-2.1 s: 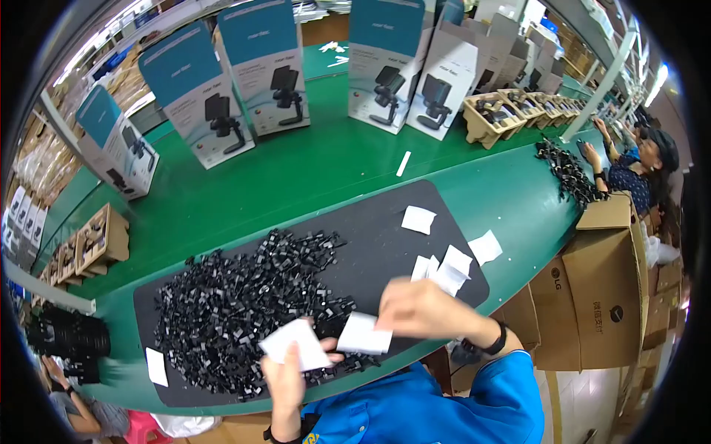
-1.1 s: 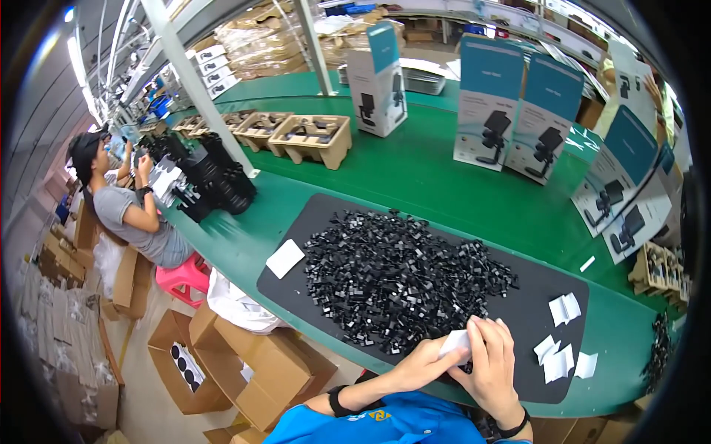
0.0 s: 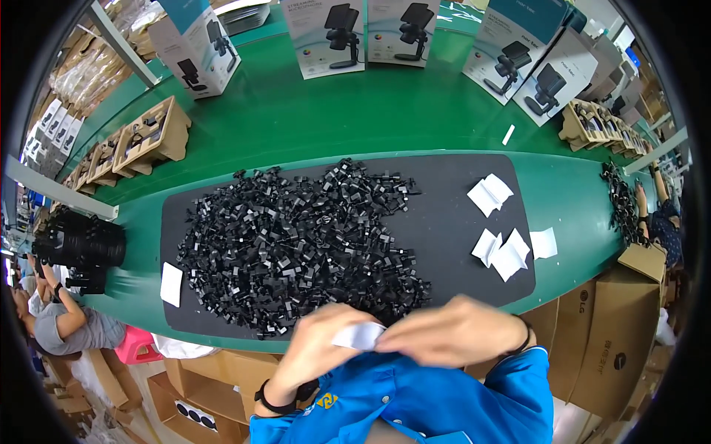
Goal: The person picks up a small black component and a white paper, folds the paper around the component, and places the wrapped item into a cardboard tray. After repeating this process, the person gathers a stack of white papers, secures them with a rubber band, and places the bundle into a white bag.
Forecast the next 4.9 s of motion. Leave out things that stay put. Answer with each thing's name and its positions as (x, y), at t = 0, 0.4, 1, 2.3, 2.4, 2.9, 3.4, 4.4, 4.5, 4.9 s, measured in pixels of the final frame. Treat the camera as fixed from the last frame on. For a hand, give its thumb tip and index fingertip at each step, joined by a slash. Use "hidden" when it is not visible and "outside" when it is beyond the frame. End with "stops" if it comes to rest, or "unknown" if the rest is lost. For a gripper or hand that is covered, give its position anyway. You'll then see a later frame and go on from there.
white paper pouch: (360, 335) (303, 336) (374, 337) (393, 318) (394, 319) (399, 317) (397, 318) (476, 206) stops
white paper pouch: hidden hidden hidden (356, 299) (359, 302) (363, 307) (390, 301) (343, 299) (338, 297) (378, 306)
small black clip: hidden (408, 256) (386, 341) hidden hidden hidden hidden hidden hidden hidden
left hand: (367, 343)/(370, 321) (340, 336)/(334, 319) (386, 343)/(400, 318) (367, 311)/(336, 253) (368, 313)/(340, 254) (387, 325)/(343, 251) (383, 307)/(389, 283) (343, 296)/(354, 281) (348, 298)/(355, 278) (377, 309)/(393, 276)
right hand: (414, 346)/(396, 339) (422, 268)/(412, 254) (419, 343)/(400, 330) (418, 315)/(397, 311) (420, 318)/(398, 315) (413, 324)/(409, 308) (407, 318)/(407, 307) (372, 301)/(354, 265) (371, 300)/(348, 270) (398, 319)/(388, 307)

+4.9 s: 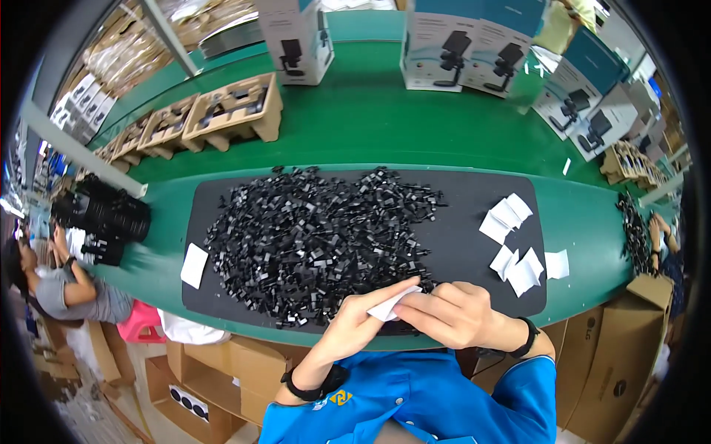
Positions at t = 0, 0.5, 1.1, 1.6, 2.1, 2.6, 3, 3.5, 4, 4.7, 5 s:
white paper pouch: (392, 304) (391, 326) (352, 294) (360, 293) (385, 322) (406, 311) (407, 327) (411, 318) (405, 308) (408, 308) (402, 316)
small black clip: hidden hidden (432, 256) (424, 249) (395, 318) hidden hidden hidden hidden hidden hidden
left hand: (390, 308)/(409, 278) (396, 337)/(401, 314) (366, 303)/(364, 292) (379, 305)/(378, 289) (399, 333)/(403, 310) (408, 319)/(407, 266) (401, 324)/(411, 300) (388, 309)/(413, 297) (400, 312)/(408, 291) (399, 284)/(416, 297) (381, 289)/(397, 281)
right hand: (409, 318)/(401, 304) (416, 340)/(405, 329) (427, 259)/(437, 250) (435, 258)/(432, 248) (427, 331)/(406, 316) (433, 320)/(424, 310) (422, 324)/(415, 307) (435, 316)/(417, 309) (429, 313)/(424, 296) (424, 313)/(426, 305) (408, 317)/(422, 308)

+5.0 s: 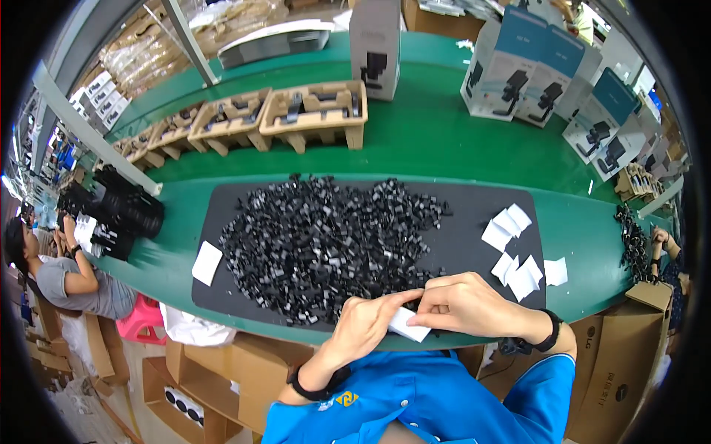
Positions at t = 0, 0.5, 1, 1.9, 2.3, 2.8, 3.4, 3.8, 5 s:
white paper pouch: (409, 324) (351, 97) (366, 100) (392, 106) stops
white paper pouch: hidden hidden hidden hidden hidden hidden (383, 270) (388, 293) (349, 301)
stack of white paper pouches: (207, 263) (207, 263) (207, 263) (204, 257) (215, 258) (392, 267) (379, 270) (390, 286) (349, 294)
left hand: (390, 296)/(405, 290) (190, 324)/(194, 307) (178, 310)/(166, 299) (216, 271)/(179, 242) (238, 278)/(178, 240) (360, 287)/(358, 237) (389, 282)/(403, 271) (388, 303)/(403, 280) (374, 314)/(370, 281)
right hand: (415, 323)/(428, 315) (351, 93)/(363, 95) (360, 103)/(367, 100) (437, 240)/(431, 223) (418, 285)/(408, 267) (406, 282)/(399, 261) (390, 287)/(390, 253) (404, 306)/(400, 295) (425, 266)/(420, 257)

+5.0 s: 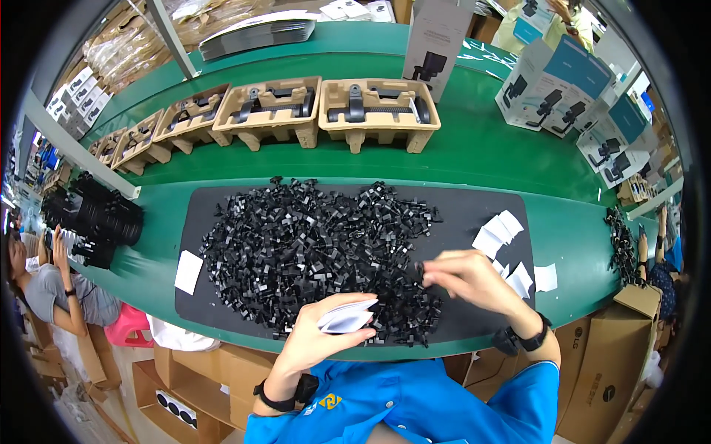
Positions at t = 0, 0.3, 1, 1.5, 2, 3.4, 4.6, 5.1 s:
white paper pouch: (345, 321) (380, 331) (391, 318) (427, 322) (429, 305) (348, 100) (329, 113) (329, 113)
white paper pouch: hidden hidden hidden hidden hidden hidden (296, 281) (342, 291)
stack of white paper pouches: (347, 313) (380, 324) (376, 322) (376, 323) (378, 295) (231, 305) (294, 278) (338, 278)
small black clip: (417, 272) (392, 332) hidden hidden hidden hidden hidden hidden
left hand: (372, 336)/(369, 300) (394, 344)/(404, 299) (395, 329)/(389, 270) (404, 335)/(362, 257) (408, 314)/(372, 249) (217, 298)/(224, 281) (312, 287)/(316, 264) (346, 291)/(360, 268)
right hand: (430, 285)/(424, 274) (419, 337)/(407, 322) (424, 332)/(420, 320) (424, 333)/(421, 315) (439, 315)/(423, 305) (353, 90)/(355, 89) (319, 312)/(283, 257) (352, 312)/(343, 285)

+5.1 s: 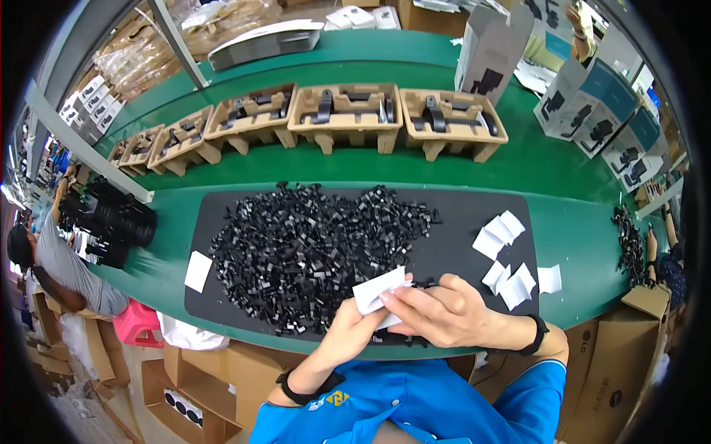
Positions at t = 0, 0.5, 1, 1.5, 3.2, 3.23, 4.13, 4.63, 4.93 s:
white paper pouch: (384, 302) (385, 311) (382, 349) (306, 315) (375, 311) (377, 312) (380, 299) (386, 305) (387, 301)
stack of white paper pouches: (379, 289) (384, 304) (382, 345) (306, 312) (337, 316) (336, 316) (346, 287) (371, 302) (377, 289)
left hand: (387, 302)/(401, 278) (387, 318)/(402, 292) (389, 360)/(398, 333) (337, 328)/(331, 300) (369, 326)/(329, 257) (371, 326)/(329, 255) (371, 305)/(336, 239) (384, 309)/(374, 264) (381, 293)/(385, 262)
right hand: (394, 323)/(389, 295) (399, 327)/(389, 307) (406, 362)/(396, 354) (404, 245)/(395, 235) (390, 320)/(377, 302) (392, 319)/(380, 303) (398, 310)/(394, 298) (403, 311)/(400, 300) (404, 304)/(403, 294)

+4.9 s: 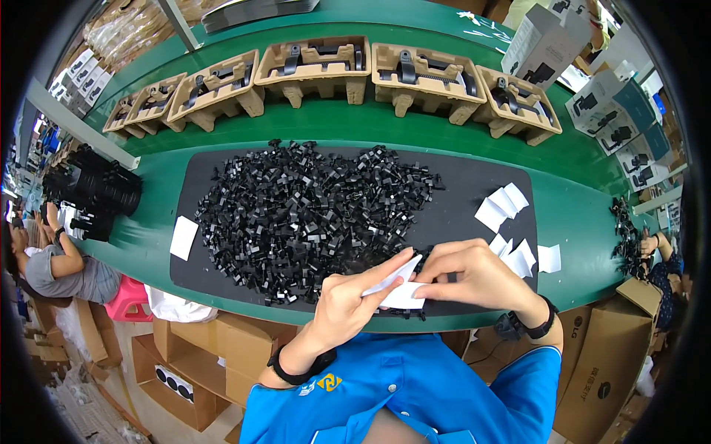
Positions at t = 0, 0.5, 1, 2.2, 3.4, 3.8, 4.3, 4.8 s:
white paper pouch: (404, 295) (407, 67) hidden (357, 61) (338, 68) stops
stack of white paper pouches: (392, 276) (242, 262) (211, 271) (205, 268) (320, 263) (329, 266) (321, 297) (283, 276)
left hand: (396, 281)/(404, 245) (233, 252)/(250, 239) (198, 264)/(212, 255) (194, 261)/(205, 249) (332, 270)/(347, 259) (335, 279)/(351, 256) (335, 308)/(341, 285) (306, 287)/(298, 267)
right hand: (420, 296)/(421, 284) (415, 72)/(430, 81) (357, 52)/(360, 51) (364, 49)/(377, 48) (336, 280)/(317, 246) (340, 290)/(326, 275) (343, 312)/(329, 301) (309, 210)/(315, 197)

